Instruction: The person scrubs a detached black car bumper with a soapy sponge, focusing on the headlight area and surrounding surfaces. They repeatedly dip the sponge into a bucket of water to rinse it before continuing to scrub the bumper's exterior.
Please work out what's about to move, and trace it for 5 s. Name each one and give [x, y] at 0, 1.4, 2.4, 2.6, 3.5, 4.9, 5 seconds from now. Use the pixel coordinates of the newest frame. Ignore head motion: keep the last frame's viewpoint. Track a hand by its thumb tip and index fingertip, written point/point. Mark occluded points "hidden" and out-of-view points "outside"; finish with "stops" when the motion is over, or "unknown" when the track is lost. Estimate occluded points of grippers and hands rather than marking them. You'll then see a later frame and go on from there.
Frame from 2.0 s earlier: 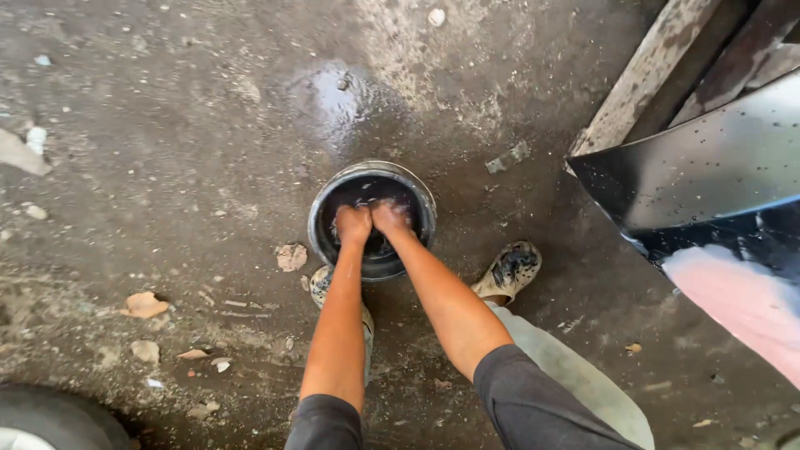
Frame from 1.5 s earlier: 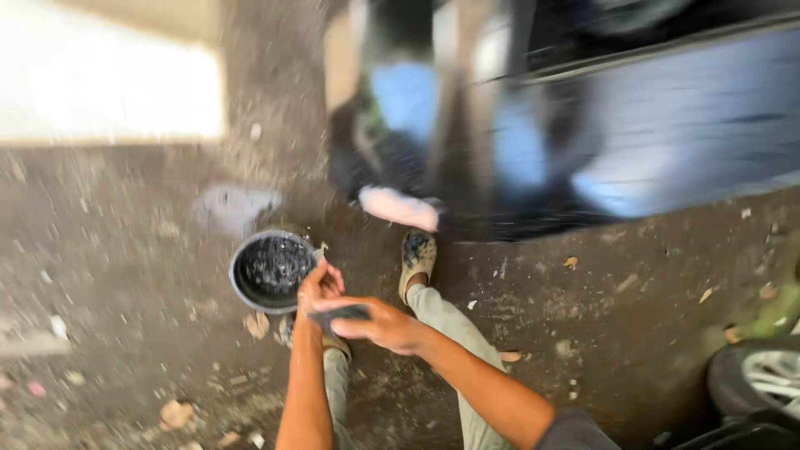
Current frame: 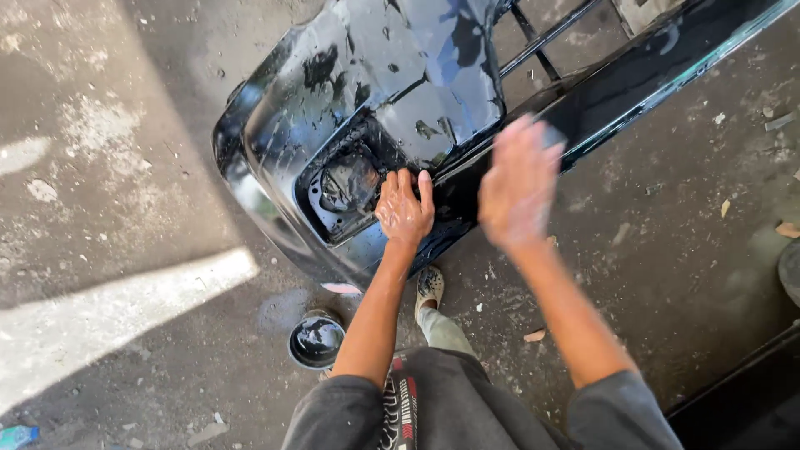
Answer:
small dark gray sponge pad: [548, 136] [493, 98] [453, 171] [409, 197] [392, 228] [375, 234] [374, 237]
left hand: [428, 172]/[413, 181] [386, 184]/[366, 185] [384, 196]/[376, 194] [381, 201]/[372, 200] [364, 235]/[358, 233] stops
right hand: [488, 168]/[505, 130] [484, 80]/[473, 73] [463, 180]/[443, 171] [426, 200]/[411, 186] [406, 234]/[394, 230] [383, 240]/[372, 235] [386, 240]/[374, 237]

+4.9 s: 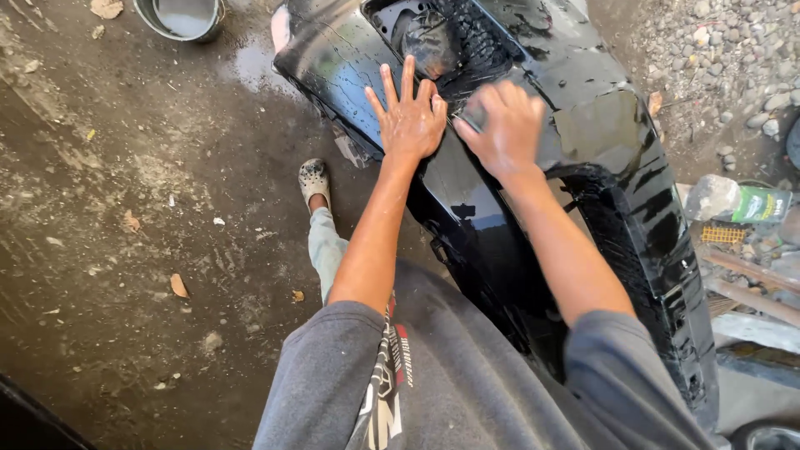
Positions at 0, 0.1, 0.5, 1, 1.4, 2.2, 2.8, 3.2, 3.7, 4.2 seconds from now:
small dark gray sponge pad: [475, 115] [473, 113] [493, 120] [516, 183] [513, 169] [498, 63] [425, 105] [386, 128] [341, 141] [349, 156]
left hand: [437, 101]/[429, 97] [437, 100]/[429, 96] [439, 97]/[431, 91] [435, 92]/[428, 80] [433, 95]/[426, 92] [452, 93]/[436, 69] [402, 92]/[396, 60] [409, 143]/[393, 115] [355, 135]/[351, 133] [352, 140]/[351, 141]
right hand: [458, 124]/[478, 111] [459, 128]/[479, 112] [468, 138]/[486, 123] [489, 168]/[510, 167] [488, 165]/[510, 159] [479, 62]/[499, 55] [538, 86]/[550, 76] [431, 136]/[457, 90] [388, 152]/[437, 83] [381, 145]/[434, 81]

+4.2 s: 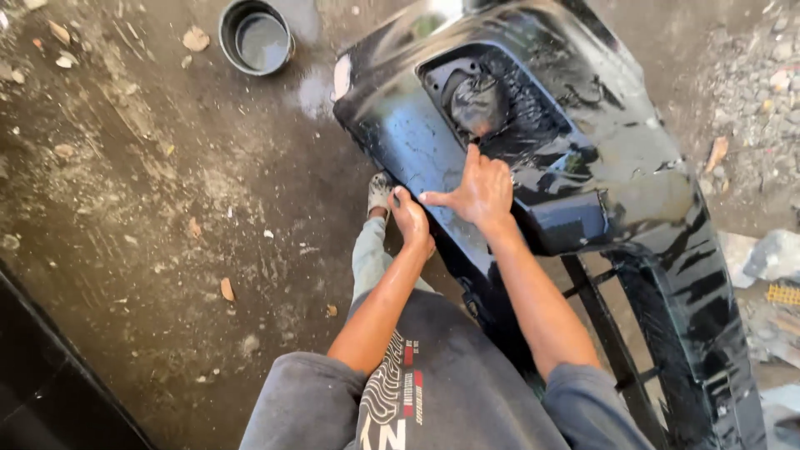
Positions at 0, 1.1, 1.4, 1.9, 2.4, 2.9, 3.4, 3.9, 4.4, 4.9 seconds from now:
left hand: [398, 185]/[398, 183] [504, 198]/[485, 157] [481, 148]/[459, 113] [507, 206]/[497, 168] [479, 173]/[487, 149] [443, 76]/[448, 66] [453, 81]/[446, 78] [478, 138]/[473, 135] [456, 80]/[444, 81] [448, 90]/[426, 89]
right hand: [423, 198]/[477, 145] [518, 152]/[525, 148] [521, 152]/[524, 152] [523, 151]/[524, 150] [524, 149]/[525, 144] [525, 147]/[526, 140] stops

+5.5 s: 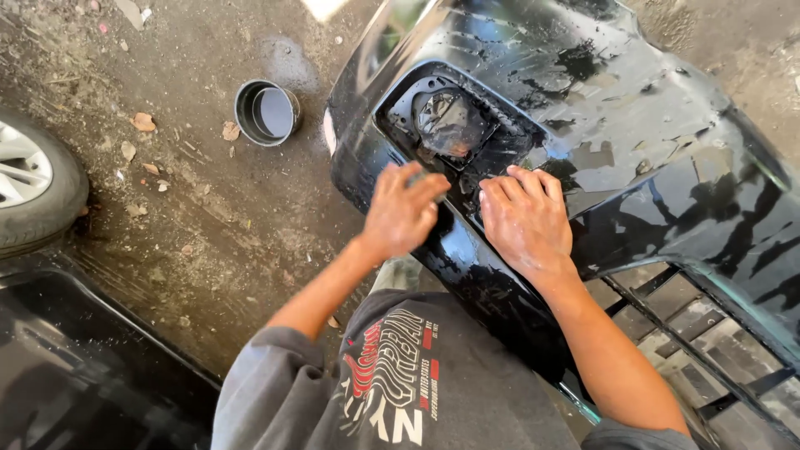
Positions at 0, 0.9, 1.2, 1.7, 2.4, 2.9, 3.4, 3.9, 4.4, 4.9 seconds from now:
left hand: [417, 188]/[430, 171] [451, 184]/[431, 191] [467, 183]/[450, 184] [469, 192]/[458, 195] [460, 215]/[450, 214] [418, 171]/[420, 144] [410, 194]/[379, 166] [448, 263]/[408, 229] [444, 298]/[410, 269] [400, 243]/[373, 217]
right hand: [484, 198]/[487, 184] [489, 199]/[490, 186] [488, 200]/[490, 189] [497, 192]/[495, 185] [499, 189]/[499, 184] [501, 190]/[500, 186] [491, 194]/[489, 186] [477, 196]/[472, 193] [454, 188]/[452, 187] [456, 182]/[453, 179]

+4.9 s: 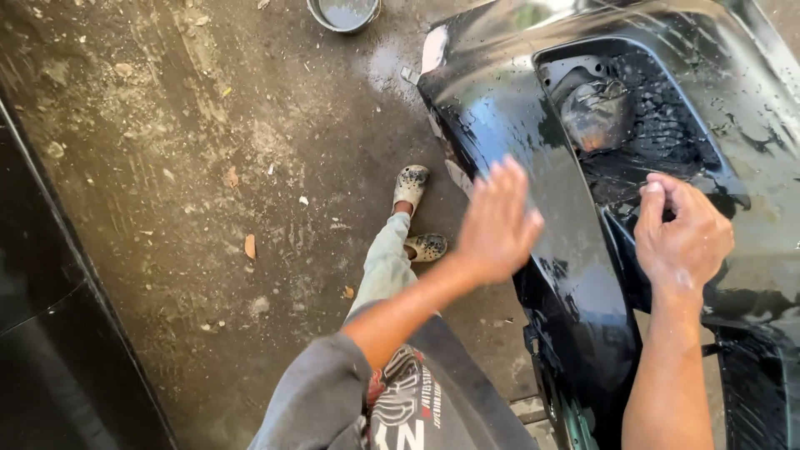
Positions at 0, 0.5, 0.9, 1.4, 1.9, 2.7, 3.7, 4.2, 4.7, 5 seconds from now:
small dark gray sponge pad: hidden hidden hidden hidden hidden [523, 98] hidden hidden hidden [542, 76]
left hand: [535, 206]/[511, 160] [548, 163]/[533, 116] [573, 141]/[555, 92] [558, 70]/[537, 34] [566, 90]/[552, 50] [558, 138]/[556, 95] [596, 209]/[594, 159] [581, 233]/[580, 181] [582, 230]/[570, 178] [574, 105]/[551, 67]
right hand: [661, 192]/[654, 186] [651, 195]/[648, 192] [651, 189]/[648, 189] [651, 191]/[651, 193] [653, 189]/[653, 193] [654, 196]/[656, 195] [670, 200]/[667, 201] [670, 198]/[666, 200] [662, 192]/[659, 191] [660, 190]/[658, 194]

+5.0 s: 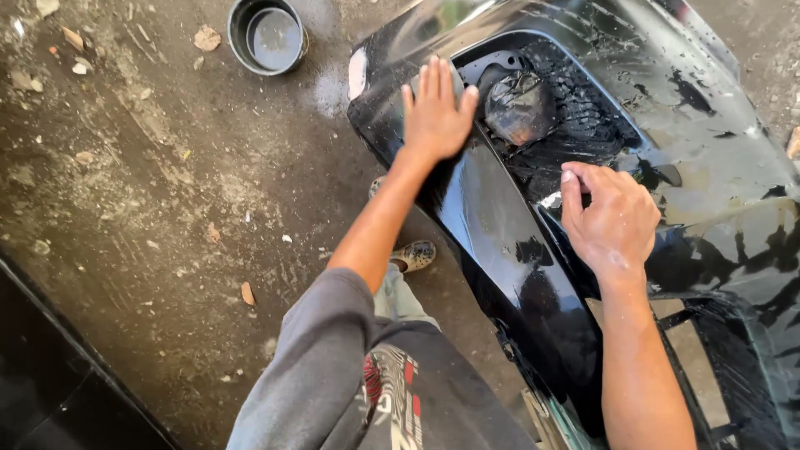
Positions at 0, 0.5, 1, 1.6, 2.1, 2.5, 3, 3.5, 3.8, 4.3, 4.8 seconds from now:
small dark gray sponge pad: [438, 82] [467, 134] [502, 194] hidden hidden hidden [365, 117] [364, 109] [400, 153] [376, 116] [404, 85]
left hand: [474, 103]/[445, 70] [502, 140]/[465, 92] [537, 226]/[513, 168] [474, 229]/[451, 181] [419, 157]/[392, 124] [419, 154]/[391, 123] [391, 124]/[363, 106] [399, 127]/[369, 105] [423, 171]/[392, 138] [404, 119]/[376, 97] [438, 99]/[411, 72]

